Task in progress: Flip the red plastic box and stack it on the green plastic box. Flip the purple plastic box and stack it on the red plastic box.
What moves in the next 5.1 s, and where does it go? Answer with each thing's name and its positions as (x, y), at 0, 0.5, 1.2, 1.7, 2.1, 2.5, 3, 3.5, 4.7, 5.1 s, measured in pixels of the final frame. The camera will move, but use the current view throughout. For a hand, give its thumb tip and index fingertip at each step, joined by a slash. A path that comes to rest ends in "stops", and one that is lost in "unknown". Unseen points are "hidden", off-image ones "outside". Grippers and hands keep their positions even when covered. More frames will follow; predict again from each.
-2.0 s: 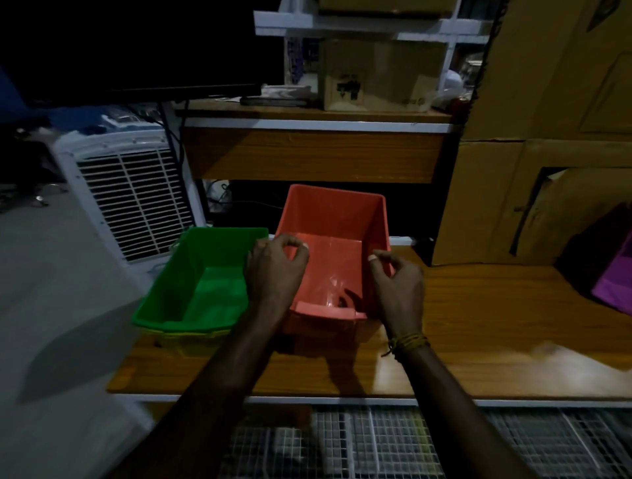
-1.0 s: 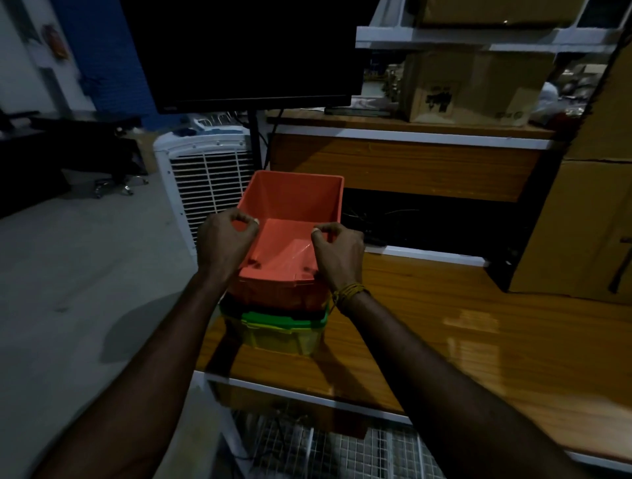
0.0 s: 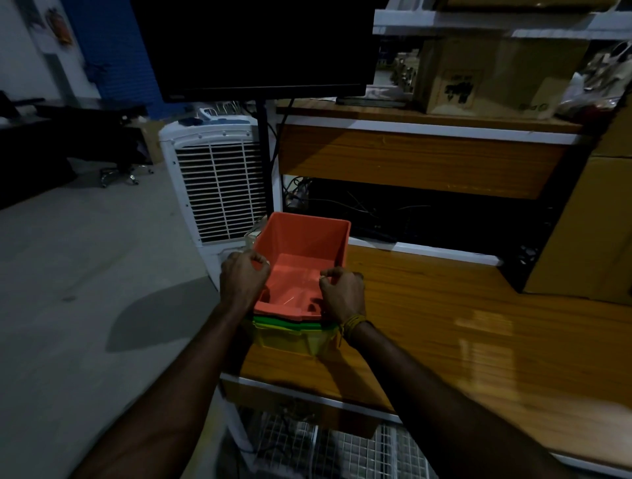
red plastic box: (298, 266) (318, 266) outside stops
left hand: (266, 264)/(264, 264) (307, 280)/(302, 268) (536, 335)/(530, 313) outside outside outside outside outside outside outside/(631, 343)
right hand: (319, 278)/(319, 277) (337, 291)/(336, 282) (576, 347)/(574, 332) outside outside outside outside outside outside outside

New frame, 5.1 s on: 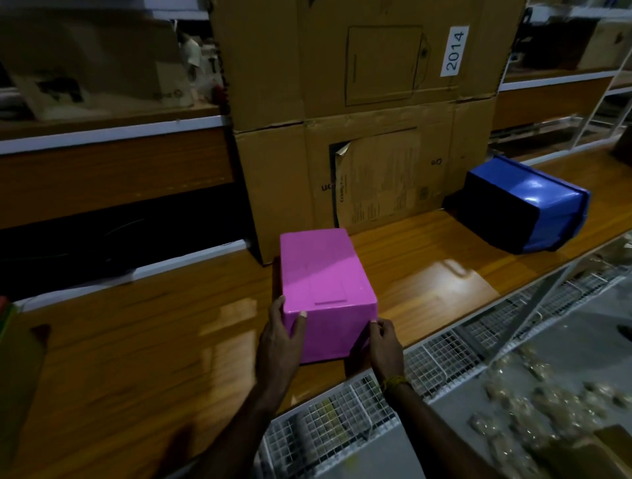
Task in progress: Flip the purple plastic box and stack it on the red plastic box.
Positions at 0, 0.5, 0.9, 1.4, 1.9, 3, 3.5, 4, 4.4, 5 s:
purple plastic box: (324, 291) (302, 288) (293, 287) (278, 285) (270, 298) (278, 313) (276, 323) (293, 326) (297, 323) (302, 307)
left hand: (303, 312)/(285, 296) (276, 341)/(266, 329) (278, 339)/(276, 329) (275, 317)/(249, 303) (264, 322)/(261, 303) (299, 335)/(301, 317) (281, 328)/(279, 316) (256, 330)/(244, 318) (251, 301)/(243, 293) (233, 245)/(233, 252)
right hand: (371, 318)/(368, 322) (357, 292)/(357, 286) (355, 278)/(360, 266) (324, 285)/(321, 274) (313, 331)/(303, 321) (316, 319)/(334, 305) (320, 319)/(321, 302) (337, 314)/(338, 303) (349, 292)/(343, 291) (360, 234)/(349, 254)

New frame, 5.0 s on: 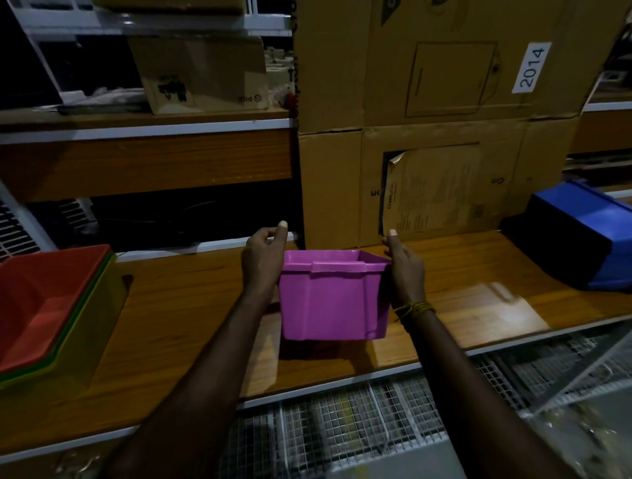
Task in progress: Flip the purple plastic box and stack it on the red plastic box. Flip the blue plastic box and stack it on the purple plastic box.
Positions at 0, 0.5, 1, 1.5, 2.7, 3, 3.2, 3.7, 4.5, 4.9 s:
purple plastic box: (333, 294) (331, 299) (335, 312) (329, 318) outside outside outside outside (42, 291) hidden
left hand: (281, 224)/(280, 232) (279, 244)/(279, 249) (305, 302)/(298, 297) (298, 312)/(294, 307) outside outside outside outside (293, 291)/(287, 272) (435, 300)/(425, 278)
right hand: (393, 231)/(382, 250) (388, 248)/(375, 262) (374, 304)/(371, 304) (351, 309)/(350, 309) outside outside outside (10, 322)/(34, 305) (313, 296)/(322, 277) (452, 297)/(460, 283)

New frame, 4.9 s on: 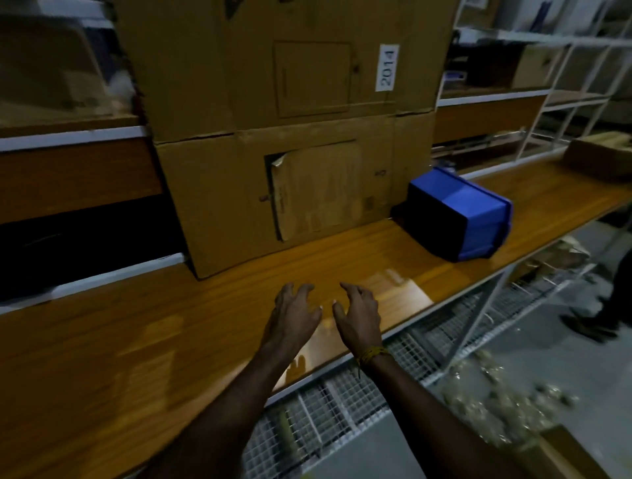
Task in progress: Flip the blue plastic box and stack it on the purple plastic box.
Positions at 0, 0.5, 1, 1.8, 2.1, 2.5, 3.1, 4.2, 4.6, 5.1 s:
blue plastic box: (458, 214) (458, 214) (458, 214) (461, 203) (456, 205) (425, 222) (364, 246) (320, 289) (301, 316) (282, 312)
left hand: (320, 305)/(310, 284) (379, 279)/(370, 259) (400, 246)/(393, 230) (461, 209)/(454, 198) (456, 210)/(448, 204) (419, 209)/(418, 198) (361, 245)/(359, 239) (373, 307)/(372, 296) (306, 315)/(288, 304) (218, 292)/(207, 285)
right hand: (336, 299)/(343, 282) (397, 275)/(402, 263) (420, 242)/(429, 235) (474, 202)/(488, 192) (474, 196)/(486, 193) (449, 205)/(454, 206) (397, 247)/(400, 241) (356, 288)/(354, 286) (345, 302)/(337, 284) (341, 265)/(330, 270)

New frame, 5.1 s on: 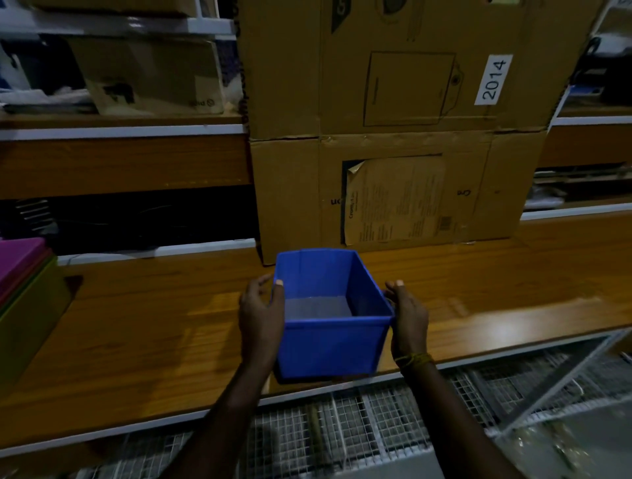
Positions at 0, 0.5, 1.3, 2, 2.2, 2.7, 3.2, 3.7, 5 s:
blue plastic box: (329, 313) (291, 299) (252, 290) (260, 296) (266, 297) (265, 304) (268, 297) (265, 301) (138, 315)
left hand: (275, 280)/(267, 272) (245, 259)/(240, 252) (281, 322)/(281, 317) (295, 324)/(291, 311) (300, 325)/(291, 334) (233, 340)/(247, 321) (191, 258)/(203, 263) (214, 280)/(213, 283) (111, 312)/(110, 304)
right hand: (397, 282)/(385, 284) (368, 283)/(365, 273) (292, 315)/(291, 300) (307, 298)/(303, 289) (316, 293)/(311, 286) (309, 289)/(307, 284) (303, 234)/(298, 246) (302, 260)/(299, 279) (165, 305)/(180, 300)

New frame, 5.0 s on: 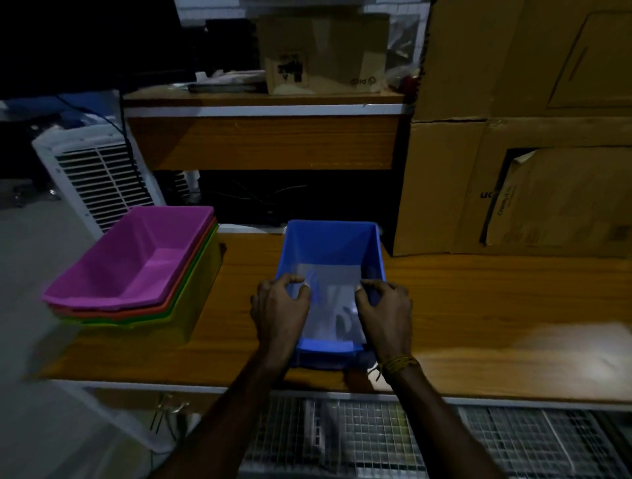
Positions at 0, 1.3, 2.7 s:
blue plastic box: (330, 291) (74, 209) (108, 258)
left hand: (302, 284)/(298, 276) (24, 189)/(30, 190) (182, 240)/(168, 223)
right hand: (355, 286)/(359, 282) (102, 197)/(113, 192) (206, 251)/(219, 230)

